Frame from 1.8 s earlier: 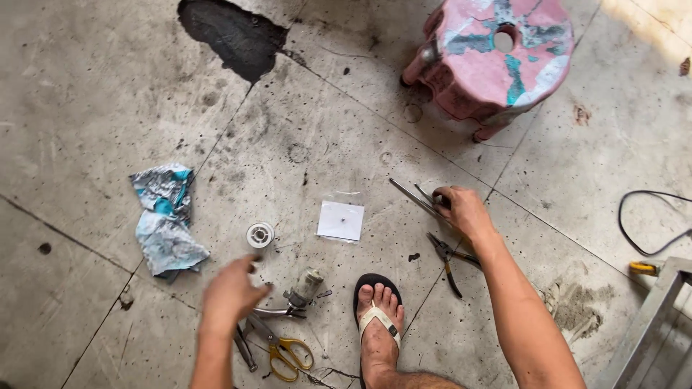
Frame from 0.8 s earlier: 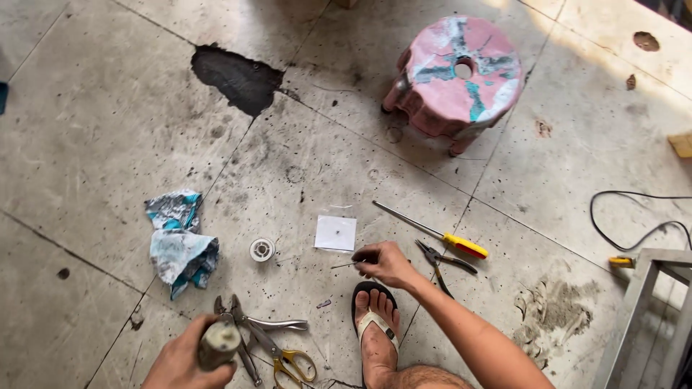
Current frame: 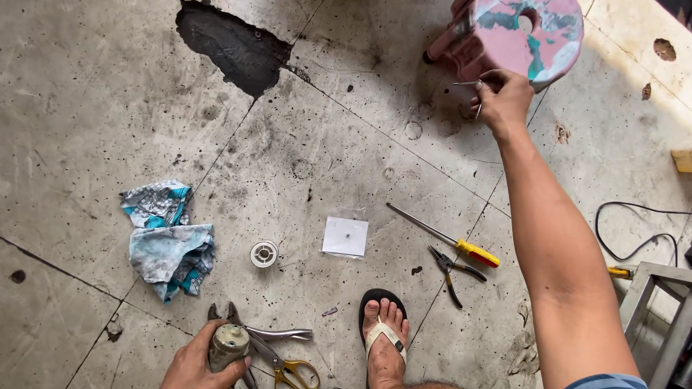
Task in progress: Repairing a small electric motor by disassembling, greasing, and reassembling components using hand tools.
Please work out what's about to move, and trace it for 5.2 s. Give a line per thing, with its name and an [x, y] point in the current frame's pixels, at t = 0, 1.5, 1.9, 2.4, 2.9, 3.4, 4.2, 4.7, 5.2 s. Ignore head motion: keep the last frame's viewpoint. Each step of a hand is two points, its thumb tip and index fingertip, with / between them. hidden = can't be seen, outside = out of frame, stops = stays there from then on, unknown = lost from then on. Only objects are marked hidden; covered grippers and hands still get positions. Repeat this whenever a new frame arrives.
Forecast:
small cylindrical metal motor: [229, 347] [250, 350] [252, 349] [256, 345] [251, 333] [249, 328] [228, 297] [110, 284] outside
long thin metal bolts: [474, 91] [269, 337] [270, 337] [272, 336] [270, 327] [266, 322] hidden hidden hidden
pink plastic stool: [514, 38] [493, 38] stops
left hand: [245, 364]/[229, 328] [268, 369]/[264, 312] [269, 368]/[269, 313] [273, 363]/[266, 310] [271, 348]/[245, 310] [263, 348]/[245, 304] [240, 319]/[229, 277] [189, 294]/[132, 230] [188, 367]/[102, 319]
right hand: [476, 89]/[477, 79] [280, 339]/[259, 338] [281, 337]/[259, 337] [280, 339]/[262, 336] [268, 327]/[284, 321] [261, 329]/[278, 322] [245, 292]/[254, 292] [91, 330]/[175, 300] outside

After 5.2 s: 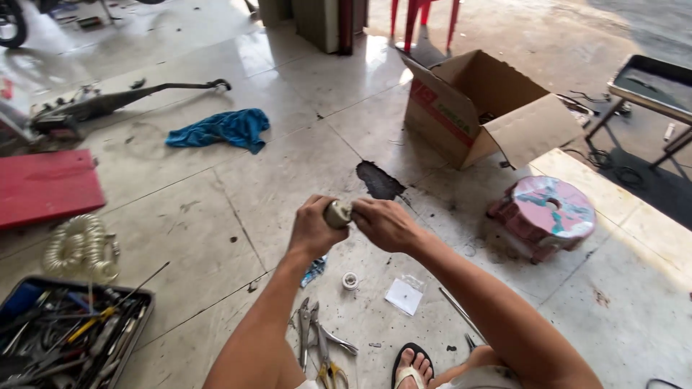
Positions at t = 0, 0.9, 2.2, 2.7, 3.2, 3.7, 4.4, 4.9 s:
left hand: [350, 231]/[340, 204] [350, 229]/[341, 203] [337, 239]/[334, 211] [334, 234]/[330, 208] [332, 235]/[328, 209] [330, 232]/[328, 206] stops
right hand: [355, 213]/[358, 221] [354, 219]/[361, 221] [345, 225]/[349, 228] [341, 221]/[346, 226] stops

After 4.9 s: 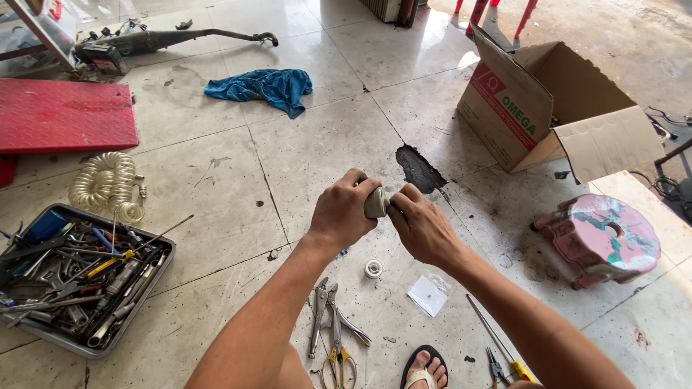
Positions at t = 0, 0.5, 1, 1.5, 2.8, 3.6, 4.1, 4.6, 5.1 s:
small cylindrical metal motor: [375, 202] [376, 205] [351, 210] [369, 213] [377, 210] [377, 208] [377, 208] [375, 203] [378, 200]
long thin metal bolts: hidden hidden [421, 263] [407, 196] [398, 200] stops
left hand: [366, 215]/[377, 185] [367, 215]/[378, 187] [361, 184]/[355, 190] [379, 203]/[383, 194] [399, 213]/[388, 196] [399, 212]/[390, 194] stops
right hand: [389, 207]/[391, 212] [388, 207]/[388, 220] [415, 247]/[403, 238] [413, 179]/[421, 173] [397, 196]/[399, 193] [394, 195]/[396, 193] [393, 195]/[395, 194] [392, 202]/[400, 173] [392, 203]/[407, 157]

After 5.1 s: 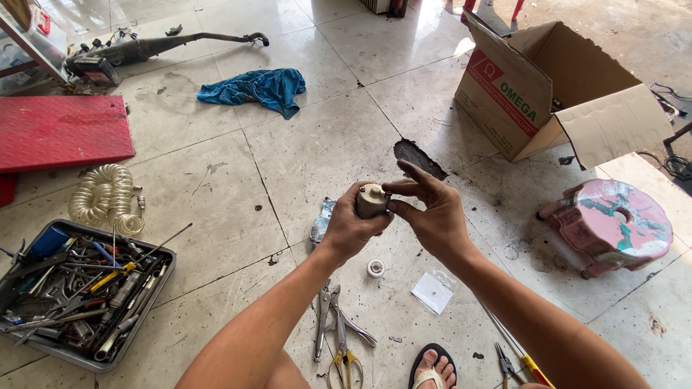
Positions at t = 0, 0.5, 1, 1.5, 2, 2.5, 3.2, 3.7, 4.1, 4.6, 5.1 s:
left hand: [393, 216]/[382, 190] [389, 218]/[383, 189] [375, 222]/[377, 189] [369, 218]/[378, 187] [369, 214]/[379, 189] [375, 201]/[384, 185] [391, 193]/[395, 192] stops
right hand: [386, 205]/[399, 157] [390, 201]/[390, 190] [391, 205]/[397, 206] [392, 205]/[396, 226] [390, 195]/[394, 227] [395, 190]/[400, 221] [400, 201]/[401, 212] [403, 202]/[405, 214] [403, 201]/[406, 216] [404, 202]/[406, 212] [403, 199]/[409, 218]

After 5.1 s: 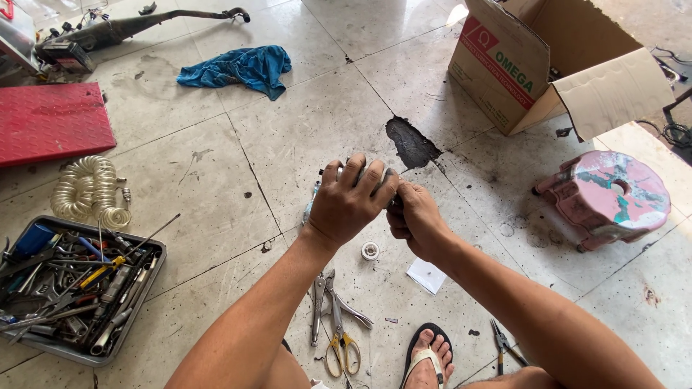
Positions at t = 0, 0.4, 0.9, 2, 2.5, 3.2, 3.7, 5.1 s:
small cylindrical metal motor: [369, 178] [367, 174] [371, 178] [368, 179] [364, 177] [362, 183] [338, 198] [254, 266]
silver locking pliers: [329, 301] [329, 301] [329, 301] [329, 301] [329, 301] [329, 301] [329, 301] [267, 253]
left hand: [381, 173]/[385, 174] [381, 167]/[384, 168] [387, 173]/[389, 174] [386, 173]/[385, 177] [381, 172]/[380, 174] [379, 178]/[376, 183] [337, 214]/[338, 187] [245, 258]/[264, 253]
right hand: [391, 182]/[398, 202] [393, 179]/[389, 192] [394, 174]/[399, 199] [392, 181]/[397, 205] [390, 187]/[389, 202] [386, 191]/[385, 204] [383, 298]/[379, 298] [277, 271]/[277, 257]

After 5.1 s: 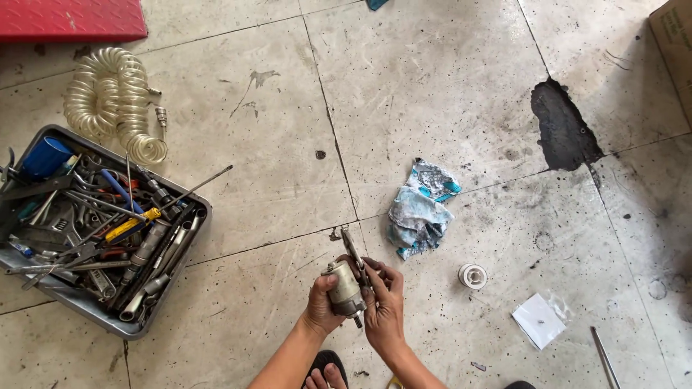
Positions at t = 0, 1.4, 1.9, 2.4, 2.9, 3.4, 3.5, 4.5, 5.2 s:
small cylindrical metal motor: [344, 289] [356, 284] [387, 297] [391, 291] [397, 291] [405, 271] [416, 270] [621, 321] [573, 303]
silver locking pliers: [356, 263] [451, 314] [465, 309] [463, 295] [466, 293] [465, 306] [470, 316] outside outside
left hand: [334, 277]/[356, 269] [387, 304]/[363, 273] [403, 312]/[392, 275] [400, 303]/[392, 265] [407, 303]/[394, 267] [408, 258]/[412, 255] [418, 256]/[424, 256] [628, 363]/[610, 305] [574, 332]/[566, 290]
right hand: [364, 287]/[365, 266] [514, 335]/[464, 294] [535, 307]/[485, 278] [537, 305]/[485, 267] [531, 295]/[489, 261] [520, 341]/[475, 302] [524, 378]/[473, 341] outside outside

